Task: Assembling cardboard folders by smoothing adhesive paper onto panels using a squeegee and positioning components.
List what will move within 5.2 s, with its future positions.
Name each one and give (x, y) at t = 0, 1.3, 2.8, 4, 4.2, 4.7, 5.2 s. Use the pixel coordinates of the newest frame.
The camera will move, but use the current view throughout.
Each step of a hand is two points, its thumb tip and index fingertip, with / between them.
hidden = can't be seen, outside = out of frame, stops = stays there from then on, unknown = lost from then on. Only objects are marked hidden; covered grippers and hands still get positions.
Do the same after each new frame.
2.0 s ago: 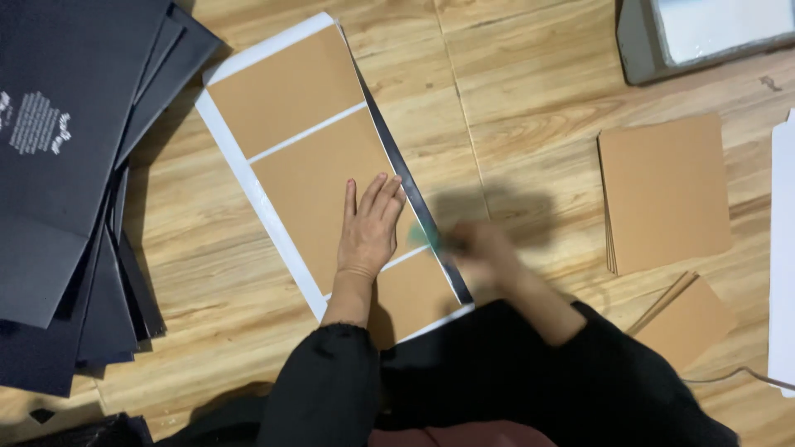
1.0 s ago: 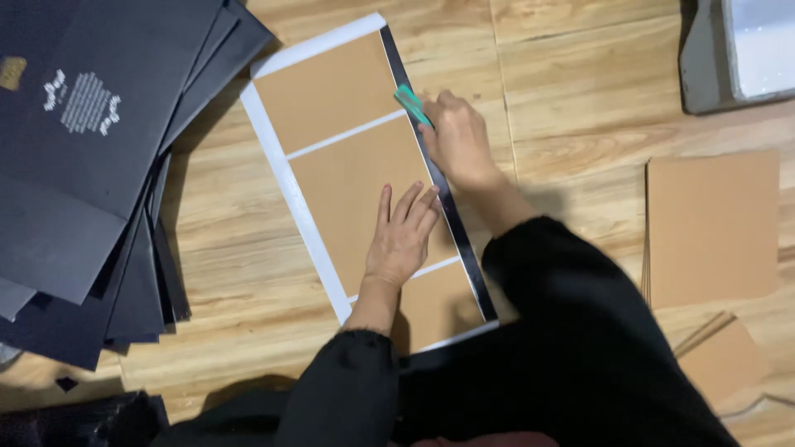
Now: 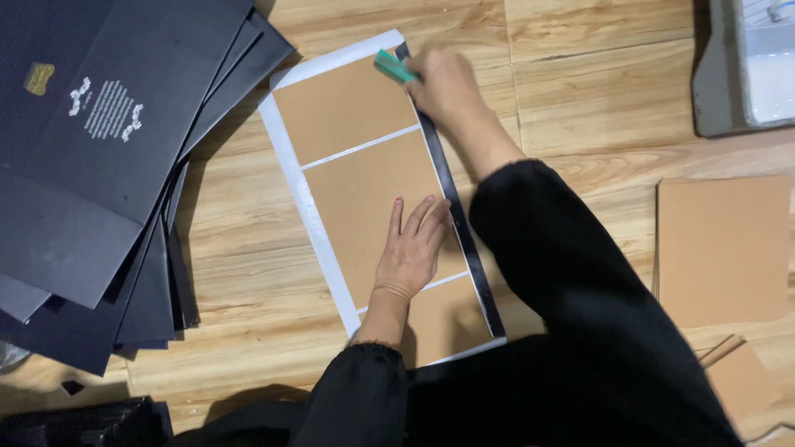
three-panel cardboard folder: (383, 207) (389, 216) (400, 244) (408, 249) (410, 250) (414, 213) (414, 209)
small green squeegee: (399, 70) (458, 266) (561, 287) (599, 258) stops
left hand: (434, 237)/(447, 220) (429, 233)/(446, 204) (422, 316)/(481, 281) unknown
right hand: (415, 77)/(422, 74) (468, 277)/(474, 270) (561, 315)/(584, 304) (583, 413)/(605, 298) (532, 400)/(520, 326) (494, 307)/(512, 265) (498, 307)/(509, 276)

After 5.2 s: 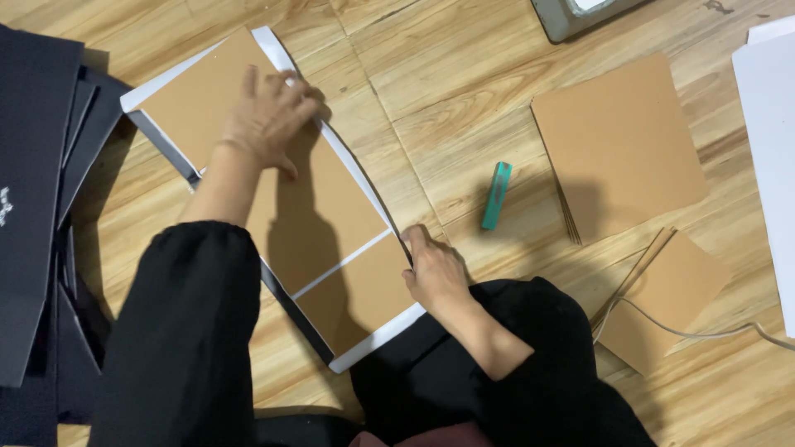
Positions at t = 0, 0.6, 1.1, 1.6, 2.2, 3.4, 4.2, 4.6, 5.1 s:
three-panel cardboard folder: (292, 205) (320, 204) (305, 200) (291, 217) (294, 224) (292, 217) (299, 214) (306, 214) (307, 211)
small green squeegee: (496, 196) (496, 196) (496, 196) (496, 196) (410, 213) (363, 161) (307, 136) (283, 112) (264, 48)
left hand: (304, 186)/(329, 108) (302, 143)/(343, 84) (296, 127)/(327, 84) (356, 302)/(372, 204) (352, 302)/(355, 210) (347, 293)/(352, 207) (361, 292)/(357, 197) (354, 229)/(366, 199) (352, 228)/(362, 198)
right hand: (410, 274)/(409, 241) (428, 290)/(423, 247) (419, 285)/(395, 228) (409, 289)/(391, 238) (412, 229)/(409, 207) (359, 183)/(368, 174) (311, 146)/(301, 130) (288, 120)/(290, 108) (269, 60)/(268, 45)

